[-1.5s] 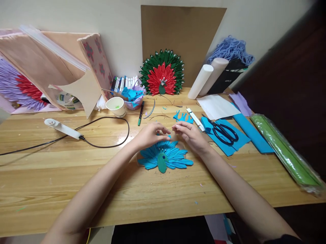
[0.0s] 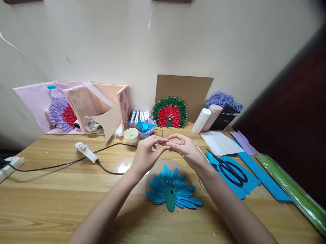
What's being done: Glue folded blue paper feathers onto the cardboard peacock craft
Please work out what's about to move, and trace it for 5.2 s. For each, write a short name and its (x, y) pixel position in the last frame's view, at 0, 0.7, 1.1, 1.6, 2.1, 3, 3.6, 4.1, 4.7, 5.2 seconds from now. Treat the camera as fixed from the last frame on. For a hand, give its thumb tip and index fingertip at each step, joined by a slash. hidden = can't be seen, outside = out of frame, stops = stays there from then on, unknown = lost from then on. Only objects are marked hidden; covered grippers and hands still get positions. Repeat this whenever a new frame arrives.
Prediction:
left hand: (170, 147)/(171, 144) (164, 138)/(165, 141) (171, 147)/(171, 144) (160, 137)/(162, 141) (166, 141)/(167, 142) (159, 136)/(159, 140) (166, 142)/(173, 143) (165, 139)/(170, 140) (170, 147)/(172, 141) (166, 144)/(168, 144)
right hand: (167, 144)/(167, 140) (168, 140)/(166, 140) (170, 140)/(168, 139) (172, 137)/(167, 138) (173, 137)/(169, 138) (182, 134)/(179, 134) (172, 141)/(169, 143) (175, 138)/(173, 138) (168, 144)/(168, 141) (167, 143)/(166, 139)

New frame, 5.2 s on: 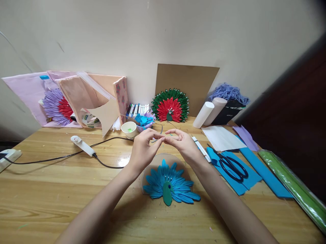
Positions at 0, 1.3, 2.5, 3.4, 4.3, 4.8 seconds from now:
left hand: (164, 138)/(166, 139) (150, 124)/(155, 125) (141, 121)/(148, 127) (135, 125)/(138, 126) (147, 117)/(150, 121) (145, 114)/(147, 114)
right hand: (165, 137)/(165, 133) (158, 134)/(156, 135) (152, 127)/(151, 125) (142, 106)/(142, 116) (146, 109)/(146, 113) (187, 130)/(185, 135)

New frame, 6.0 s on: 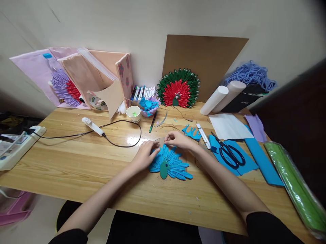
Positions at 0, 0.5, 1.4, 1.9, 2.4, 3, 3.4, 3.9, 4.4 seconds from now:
blue paper peacock on round cardboard: (166, 161) (166, 161) (166, 161) (166, 161) (166, 161) (166, 161) (166, 161) (164, 160) (168, 150)
folded blue paper feather: hidden (160, 146) (159, 147) (160, 147) (161, 147) (160, 147) (152, 142) hidden hidden
left hand: (159, 150)/(160, 144) (159, 149)/(162, 144) (159, 149)/(162, 146) (162, 151)/(161, 147) (162, 151)/(162, 148) (160, 148)/(163, 147) (153, 141)/(155, 141) (144, 169)/(148, 142) (152, 149)/(154, 138)
right hand: (164, 143)/(165, 143) (166, 141)/(166, 140) (163, 144)/(162, 144) (163, 147)/(161, 145) (165, 145)/(164, 144) (171, 140)/(169, 141) (184, 139)/(181, 139) (183, 142)/(181, 142) (180, 139)/(178, 134)

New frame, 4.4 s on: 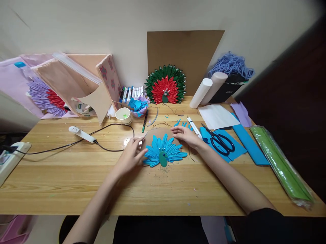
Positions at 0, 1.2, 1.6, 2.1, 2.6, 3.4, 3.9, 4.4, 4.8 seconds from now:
white hot glue gun: (82, 134) (82, 134) (82, 134) (82, 134) (79, 138) (77, 150) (78, 149) (79, 149) (79, 138)
folded blue paper feather: hidden hidden hidden (120, 147) (75, 158) (68, 162) (69, 162) (68, 162) (65, 164)
left hand: (146, 149)/(146, 138) (155, 139)/(153, 140) (153, 137)/(151, 138) (114, 147)/(116, 145) (70, 161)/(71, 159) (63, 165)/(59, 164) (64, 164)/(59, 164) (63, 165)/(59, 164) (59, 169)/(62, 166)
right hand: (173, 136)/(170, 130) (173, 134)/(170, 130) (173, 134)/(171, 130) (166, 130)/(163, 129) (84, 146)/(87, 139) (82, 154)/(94, 157) (82, 154)/(93, 158) (82, 154)/(94, 156) (77, 144)/(84, 147)

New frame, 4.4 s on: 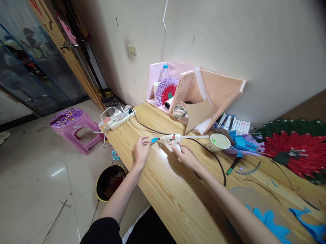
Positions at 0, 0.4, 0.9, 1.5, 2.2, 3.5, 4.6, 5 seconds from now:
blue paper peacock on round cardboard: (261, 220) (261, 220) (261, 220) (264, 226) (280, 237) stops
white hot glue gun: (172, 140) (175, 131) (168, 132) (173, 132) stops
folded blue paper feather: (154, 140) (153, 142) (162, 149) (241, 186) (254, 196) (261, 204) (260, 204) (260, 206)
left hand: (151, 140)/(148, 138) (150, 143)/(150, 141) (159, 153)/(157, 148) (240, 181)/(235, 183) (254, 189)/(249, 190) (263, 204)/(262, 199) (258, 207)/(252, 206) (259, 199)/(255, 197)
right hand: (173, 146)/(176, 154) (174, 136)/(171, 140) (166, 139)/(169, 137) (268, 209)/(262, 206) (272, 211)/(268, 213) (269, 209)/(266, 208) (271, 216)/(262, 211) (271, 212)/(266, 209)

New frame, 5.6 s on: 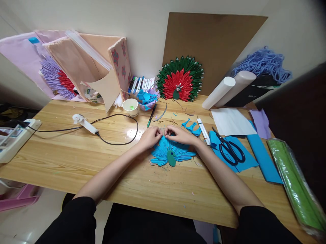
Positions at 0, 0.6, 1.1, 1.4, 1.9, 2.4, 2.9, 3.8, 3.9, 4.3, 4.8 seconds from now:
left hand: (162, 134)/(161, 136) (165, 135)/(161, 137) (164, 136)/(162, 137) (164, 137)/(162, 137) (163, 134)/(162, 136) (162, 140)/(165, 140) (162, 141)/(165, 141) (160, 141)/(163, 139) (160, 140)/(163, 139) (162, 149)/(164, 143) (164, 150)/(166, 145)
right hand: (167, 137)/(165, 136) (166, 135)/(166, 136) (166, 135)/(165, 136) (166, 135)/(166, 136) (166, 135)/(165, 136) (167, 138)/(167, 138) (167, 137)/(166, 137) (194, 134)/(192, 137) (197, 135)/(195, 137) (192, 138)/(187, 138) (192, 138)/(187, 139)

